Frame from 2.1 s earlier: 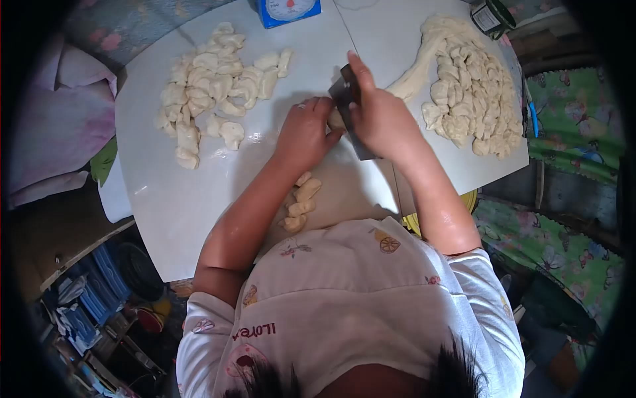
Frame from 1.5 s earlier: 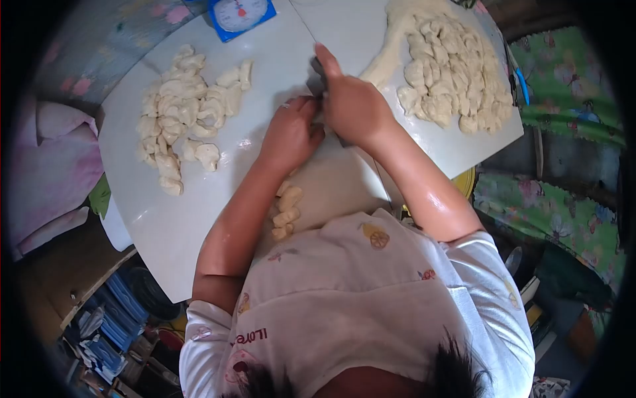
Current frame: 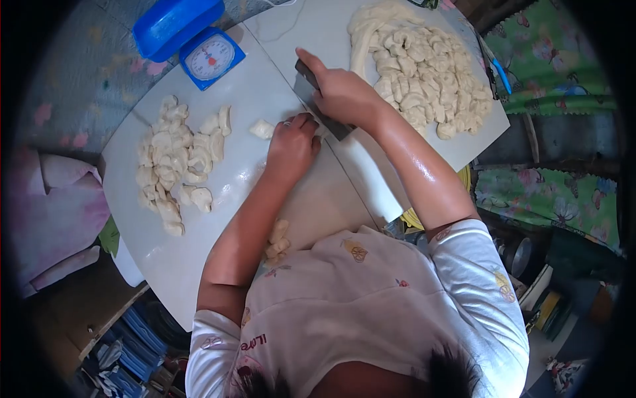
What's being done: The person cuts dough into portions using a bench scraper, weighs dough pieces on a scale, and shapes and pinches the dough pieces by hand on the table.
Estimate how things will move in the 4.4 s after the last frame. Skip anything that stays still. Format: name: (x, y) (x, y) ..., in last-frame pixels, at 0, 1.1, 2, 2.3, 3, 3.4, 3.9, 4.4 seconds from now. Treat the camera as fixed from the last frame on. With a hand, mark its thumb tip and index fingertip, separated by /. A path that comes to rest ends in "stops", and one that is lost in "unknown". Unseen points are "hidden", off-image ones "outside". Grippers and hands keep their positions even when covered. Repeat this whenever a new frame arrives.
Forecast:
metal bench scraper with wooden handle: (316, 101) (319, 70) (332, 12) (372, 50) (280, 183) (298, 90) (353, 142) (360, 140)
long rope of dough: (358, 55) (322, 96) (365, 59) hidden hidden hidden hidden hidden
small bunch of cut dough pieces: (278, 242) (278, 242) (278, 242) (278, 242) (260, 195) (235, 111) stops
left hand: (314, 142)/(315, 127) (321, 115)/(309, 100) (363, 75)/(352, 61) (321, 71)/(321, 57) (276, 227)/(239, 197) (225, 140)/(220, 115) (385, 15)/(348, 5) (396, 1)/outside
right hand: (324, 91)/(303, 52) (328, 55)/(314, 20) (341, 9)/outside (375, 40)/(369, 2) (272, 177)/(245, 132) (299, 84)/(300, 34) (359, 140)/(369, 93) (364, 143)/(363, 95)

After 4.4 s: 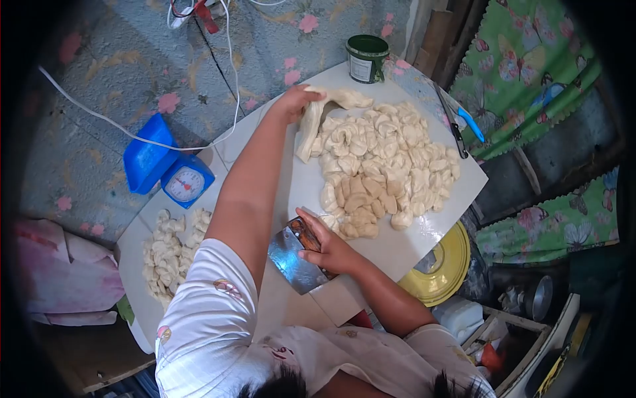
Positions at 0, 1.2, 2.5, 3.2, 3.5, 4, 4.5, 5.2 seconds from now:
metal bench scraper with wooden handle: (298, 255) (248, 332) (174, 306) (212, 314) (190, 293) (226, 303) (223, 303) (221, 290)
thick strip of dough: (320, 107) (228, 336) (240, 320) (215, 324) (250, 305) (250, 300) (256, 296) (262, 284)
left hand: (327, 96)/(324, 93) (253, 343)/(237, 331) (245, 334)/(233, 328) (245, 327)/(225, 312) (247, 318)/(233, 307) (249, 311)/(232, 296) (243, 316)/(233, 310) (247, 306)/(235, 290)
right hand: (301, 257)/(298, 212) (257, 328)/(232, 296) (185, 309)/(163, 298) (218, 311)/(189, 293) (206, 302)/(181, 290) (235, 305)/(210, 283) (230, 300)/(206, 279) (239, 304)/(214, 284)

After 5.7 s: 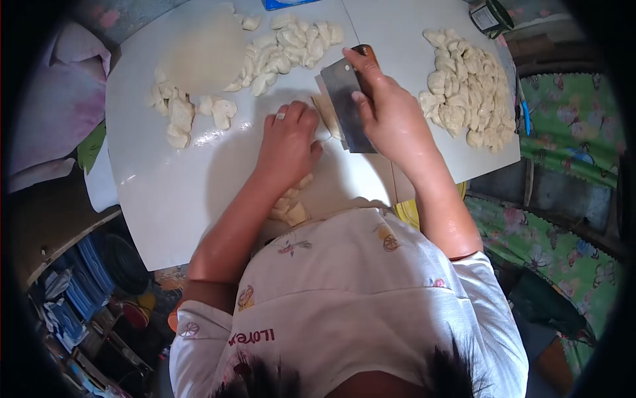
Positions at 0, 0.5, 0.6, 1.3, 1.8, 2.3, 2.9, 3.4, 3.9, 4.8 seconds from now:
metal bench scraper with wooden handle: (348, 101) (307, 62) (300, 47) (330, 74) (373, 100) (341, 54) (376, 107) (390, 84) (372, 60) (404, 103)
thick strip of dough: (326, 114) (395, 124) (405, 119) (399, 123) (345, 111) (345, 111) (356, 113) (361, 99) (359, 117) (374, 103)
left hand: (319, 148)/(311, 128) (328, 148)/(325, 124) (329, 163)/(325, 139) (333, 148)/(335, 131) (329, 128)/(327, 109) (347, 149)/(345, 132) (353, 126)/(353, 98) (338, 127)/(337, 108) (354, 119)/(357, 101) (373, 115)/(377, 84)
right hand: (360, 96)/(352, 56) (320, 94)/(301, 61) (316, 72)/(296, 42) (335, 107)/(319, 72) (385, 94)/(383, 55) (350, 45)/(343, 27) (378, 113)/(379, 80) (403, 74)/(406, 42) (372, 76)/(367, 46) (414, 97)/(416, 64)

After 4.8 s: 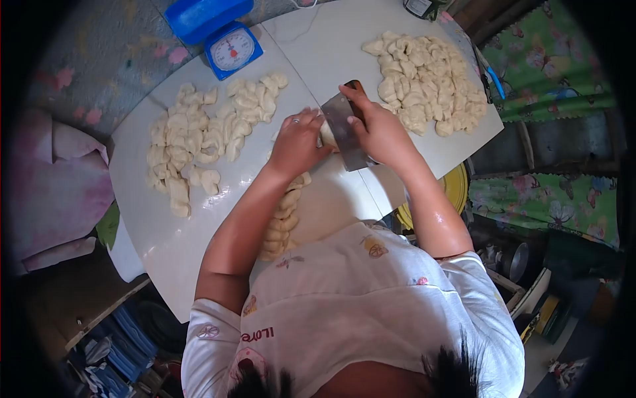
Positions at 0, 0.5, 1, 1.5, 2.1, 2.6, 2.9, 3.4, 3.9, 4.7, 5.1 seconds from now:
metal bench scraper with wooden handle: (347, 127) (303, 81) (343, 119) (302, 52) (383, 122) (432, 146) (383, 160) (370, 156) (380, 141) (387, 161) (320, 97)
thick strip of dough: (329, 134) (343, 132) (330, 126) (343, 124) (336, 145) (381, 140) (363, 157) (363, 157) (370, 156) (380, 173) (377, 159)
left hand: (331, 146)/(323, 118) (326, 148)/(321, 136) (335, 135)/(330, 110) (325, 144)/(320, 128) (330, 139)/(323, 128) (353, 172)/(369, 158) (357, 198)/(358, 188) (349, 223)/(341, 213) (370, 169)/(354, 139) (384, 183)/(372, 164) (378, 193)/(373, 180)
right hand: (354, 118)/(345, 89) (310, 76)/(297, 57) (350, 112)/(343, 82) (312, 49)/(303, 26) (393, 117)/(392, 83) (448, 143)/(454, 112) (401, 161)/(389, 131) (384, 157)/(366, 123) (404, 138)/(382, 107) (413, 166)/(404, 127) (356, 116)/(338, 78)

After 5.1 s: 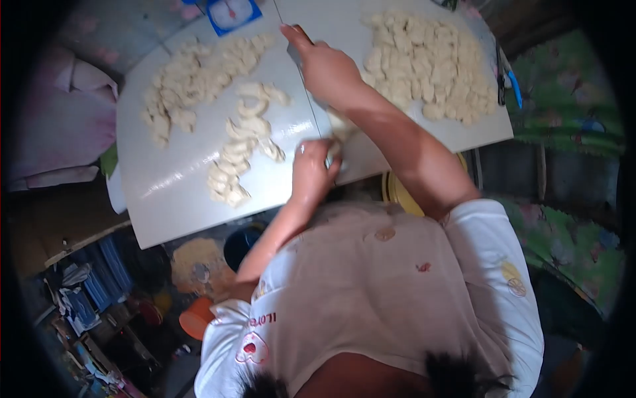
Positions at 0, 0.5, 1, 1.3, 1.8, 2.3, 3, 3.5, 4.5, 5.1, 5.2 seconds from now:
metal bench scraper with wooden handle: (298, 58) (350, 113) (339, 81) (391, 138) (390, 122) (291, 18) stops
small bunch of cut dough pieces: (238, 58) (238, 58) (238, 58) (238, 58) (238, 58) (238, 58) (238, 58) (238, 58) (229, 62) outside outside
left hand: (335, 159)/(331, 144) (342, 140)/(336, 116) (324, 135)/(311, 125) (313, 107)/(312, 112) (313, 170)/(311, 157) (273, 224)/(266, 217) (310, 166)/(306, 158) (192, 210)/(192, 207) (220, 91)/(208, 60) (291, 11)/outside outside
right hand: (314, 72)/(300, 34) (356, 113)/(347, 71) (347, 70)/(356, 20) (396, 131)/(392, 94) (412, 125)/(393, 87) (382, 63)/(380, 37) (326, 142)/(314, 115) (290, 59)/(291, 34) (236, 71)/(233, 35) (325, 8)/outside outside

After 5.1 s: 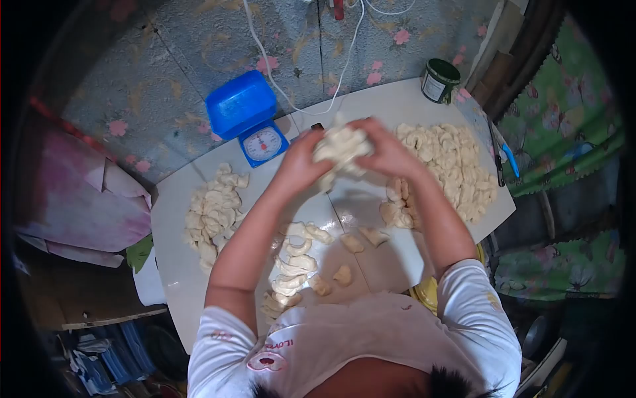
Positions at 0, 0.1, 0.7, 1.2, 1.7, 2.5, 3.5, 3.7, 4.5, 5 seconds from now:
small bunch of cut dough pieces: (341, 147) (385, 108) (399, 114) (399, 114) (399, 114) hidden hidden hidden hidden hidden
large bunch of cut dough pieces: (215, 212) (215, 212) (215, 212) (219, 219) (217, 226) (369, 132) stops
row of sliced dough pieces: (293, 264) (293, 264) (293, 264) (293, 264) (293, 264) (293, 264) (287, 274) (287, 270) (366, 189) (369, 185)
left hand: (329, 165)/(326, 137) (373, 125)/(369, 99) (240, 214)/(228, 199) (201, 218)/(189, 209) (203, 207)/(201, 200) (352, 163)/(344, 142) (285, 311)/(263, 278) (283, 302)/(261, 268) (353, 224)/(347, 196) (329, 232)/(320, 215)
right hand: (358, 161)/(350, 127) (398, 125)/(395, 91) (314, 200)/(299, 177) (203, 204)/(210, 177) (231, 221)/(210, 198) (388, 133)/(381, 112) (290, 245)/(272, 222) (298, 257)/(276, 237) (399, 202)/(391, 182) (357, 241)/(346, 232)

